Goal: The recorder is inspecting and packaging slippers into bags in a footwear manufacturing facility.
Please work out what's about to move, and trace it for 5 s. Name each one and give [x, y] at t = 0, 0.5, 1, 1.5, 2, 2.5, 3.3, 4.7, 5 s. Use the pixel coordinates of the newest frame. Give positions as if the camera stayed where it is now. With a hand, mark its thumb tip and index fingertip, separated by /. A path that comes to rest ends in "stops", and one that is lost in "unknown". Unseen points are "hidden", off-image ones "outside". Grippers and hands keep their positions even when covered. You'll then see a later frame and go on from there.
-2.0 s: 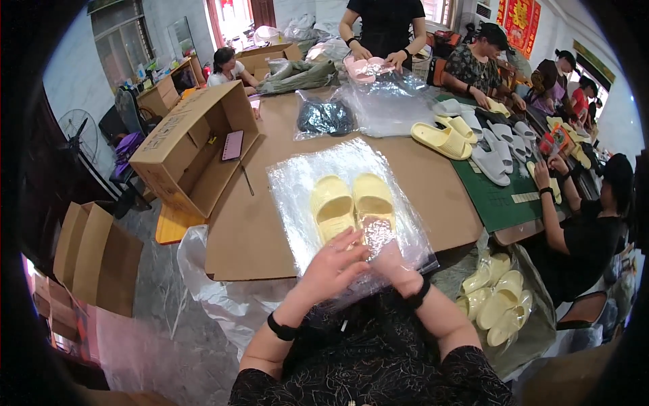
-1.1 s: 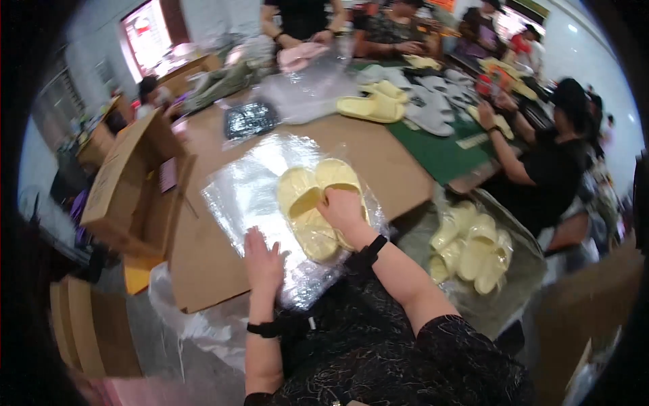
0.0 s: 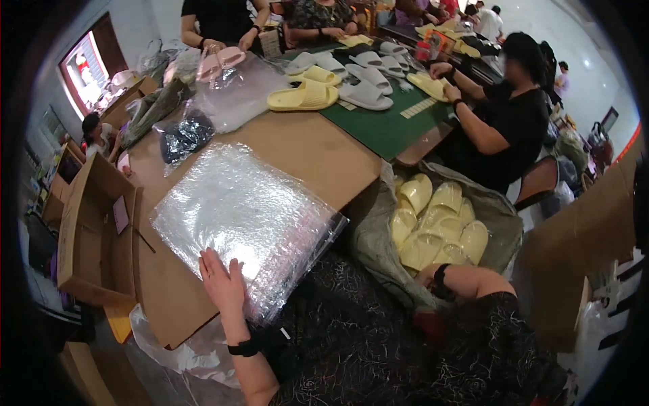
yellow slipper: [303, 97] [303, 97] [303, 97] [303, 97] [316, 98] [301, 87] [225, 141] [264, 147] [264, 176]
yellow slipper: [316, 76] [316, 76] [316, 76] [316, 76] [316, 76] [330, 73] [280, 141] [286, 125] [288, 144]
left hand: [233, 262]/[208, 250] [239, 258]/[214, 244] [243, 254]/[216, 241] [247, 257]/[217, 244] [254, 265]/[222, 253] [249, 258]/[218, 246] [249, 254]/[219, 245] stops
right hand: [412, 294]/[418, 295] [413, 231]/[411, 198] [428, 255]/[416, 230] [340, 145]/[343, 141] [323, 113]/[322, 106] [326, 98]/[322, 88] [304, 142]/[298, 136] [275, 136]/[282, 135] [285, 160]/[296, 160]

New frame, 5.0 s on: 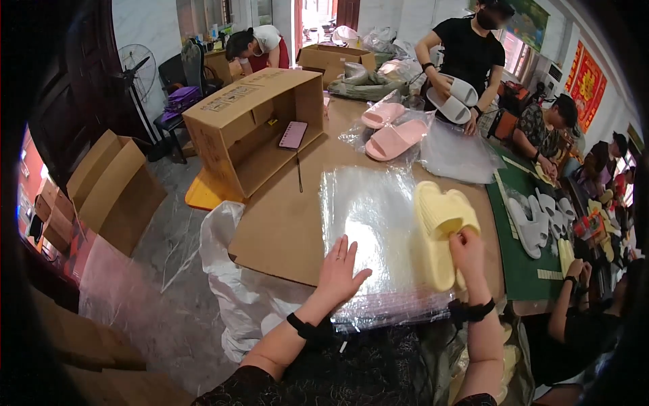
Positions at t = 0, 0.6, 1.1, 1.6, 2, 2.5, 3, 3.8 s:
yellow slipper: [434, 233] [425, 270] [468, 305] [397, 324] [399, 320] [401, 314] [400, 309] [398, 249]
yellow slipper: [461, 223] [457, 264] [493, 292] [437, 298] [447, 301] [443, 295] [437, 288] [437, 256]
clear plastic bag: hidden [373, 246] [387, 251] [389, 247] [396, 243] [402, 246] [400, 248] [415, 258]
left hand: [369, 271]/[353, 243] [367, 283]/[357, 246] [373, 285]/[374, 269] [374, 247]/[376, 251] [381, 253]/[382, 251] [391, 271]/[397, 268] [392, 274]/[400, 270] [385, 298]/[400, 284]
right hand: [453, 234]/[458, 241] [440, 265]/[446, 274] [483, 308]/[482, 304] [420, 324]/[428, 323] [418, 321]/[429, 325] [416, 304]/[425, 309] [413, 298]/[421, 303] [394, 283]/[413, 267]

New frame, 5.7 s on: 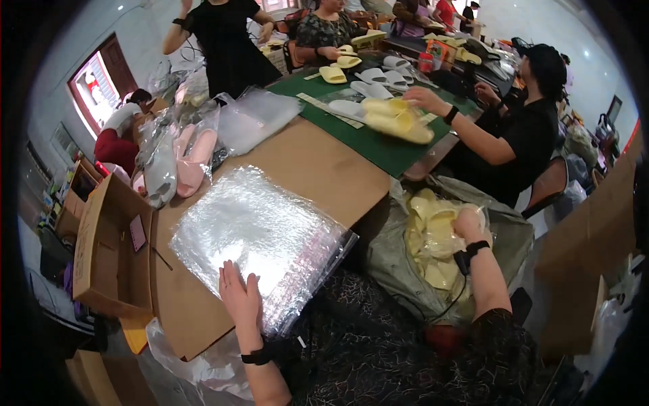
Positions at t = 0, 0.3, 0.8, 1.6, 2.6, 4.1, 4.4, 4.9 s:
yellow slipper: [426, 225] [422, 215] [416, 214] stops
clear plastic bag: [441, 233] [436, 225] [432, 222] stops
yellow slipper: [401, 127] [401, 127] [401, 127] [376, 155] [236, 229] [236, 229] [236, 229] [247, 218]
yellow slipper: [387, 108] [387, 108] [387, 108] [387, 108] [262, 163] [272, 181] [268, 223] [281, 211]
right hand: [454, 222]/[460, 220] [432, 223]/[434, 221] [429, 201]/[434, 198] [379, 170]/[383, 164] [276, 182]/[279, 159] [297, 185]/[287, 179] [283, 233]/[275, 227] [255, 214]/[270, 209]

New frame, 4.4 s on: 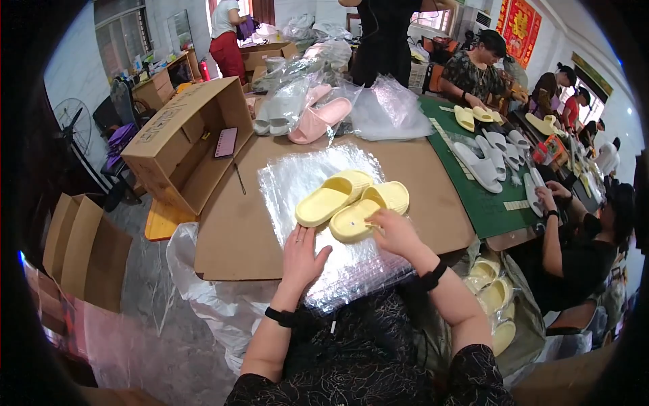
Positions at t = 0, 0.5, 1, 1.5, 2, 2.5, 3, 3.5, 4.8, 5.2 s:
yellow slipper: [333, 198] [345, 195] [366, 236] [410, 248] [435, 250] [393, 275] [369, 290] [400, 270] [373, 289] [342, 285]
yellow slipper: [369, 211] [376, 208] [401, 230] [441, 241] [465, 233] [430, 240] [404, 258] [442, 243] [399, 257] [380, 249]
clear plastic bag: hidden hidden hidden [327, 219] [340, 225] [331, 224] [337, 226] [340, 229] [341, 226] [335, 226]
left hand: [328, 249]/[313, 224] [324, 251]/[311, 229] [322, 250]/[308, 231] [321, 264]/[307, 232] [340, 268]/[338, 244] [328, 232]/[331, 227] [340, 234]/[345, 227] [337, 234]/[340, 227] [363, 251]/[369, 236] [361, 255]/[371, 235]
right hand: [373, 227]/[369, 218] [353, 196]/[366, 200] [376, 233]/[390, 234] [423, 253]/[429, 260] [451, 256]/[452, 258] [421, 272]/[423, 257] [390, 286]/[397, 281] [422, 272]/[431, 270] [387, 277]/[397, 276] [360, 272]/[363, 264]

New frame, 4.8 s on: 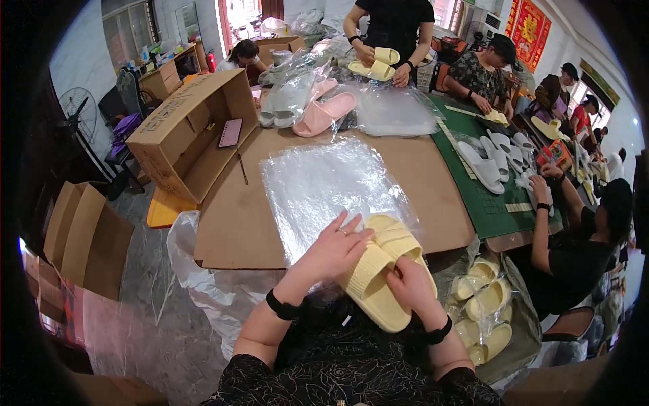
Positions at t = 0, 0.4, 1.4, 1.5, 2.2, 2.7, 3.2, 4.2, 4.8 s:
yellow slipper: [371, 283] [341, 277] [337, 209] [336, 211] [336, 211] [336, 211] [335, 213] [466, 263] [450, 298]
yellow slipper: [400, 252] [381, 243] [374, 206] [375, 208] [370, 206] [370, 205] [373, 203] [499, 254] [472, 309]
clear plastic bag: [343, 218] [337, 218] [355, 218] [356, 223] [350, 217] [350, 215] [353, 217] [480, 265] [460, 306]
left hand: [363, 245]/[370, 230] [361, 248]/[372, 228] [356, 276]/[368, 246] [338, 250]/[339, 219] [310, 240]/[300, 211] [307, 239]/[297, 211] [318, 239]/[304, 212] [312, 240]/[301, 215] [300, 241]/[297, 211]
right hand: [386, 272]/[396, 272] [360, 265]/[363, 257] [346, 236]/[355, 214] [347, 269]/[350, 243] [352, 243]/[363, 222] [350, 241]/[361, 222] [338, 205]/[357, 210] [482, 258]/[486, 261] [448, 324]/[455, 322]

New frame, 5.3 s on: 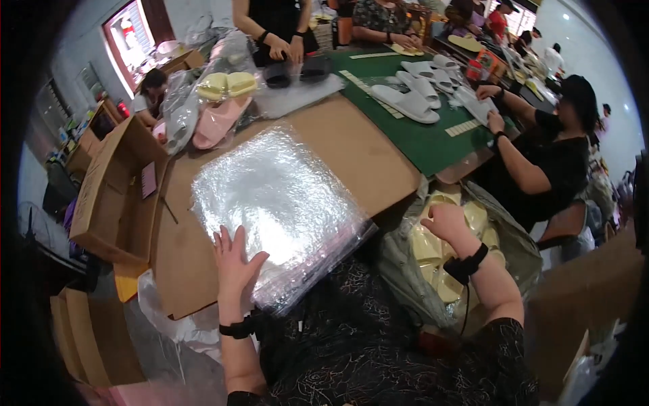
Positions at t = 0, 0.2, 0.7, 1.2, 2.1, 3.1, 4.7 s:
green woven sack: [458, 259] [458, 259] [458, 259] [466, 256] [461, 250] [463, 245] [456, 248]
left hand: [265, 257]/[240, 230] [265, 256]/[244, 226] [375, 295]/[384, 255] [393, 290]/[403, 287] [392, 305]/[407, 295] [398, 291]/[404, 287] [407, 306]/[407, 303]
right hand: [421, 218]/[432, 216] [452, 239]/[465, 231] [427, 258]/[426, 208] [431, 289]/[422, 243] [465, 180]/[467, 183] [512, 181]/[513, 189] [509, 189]/[509, 196]

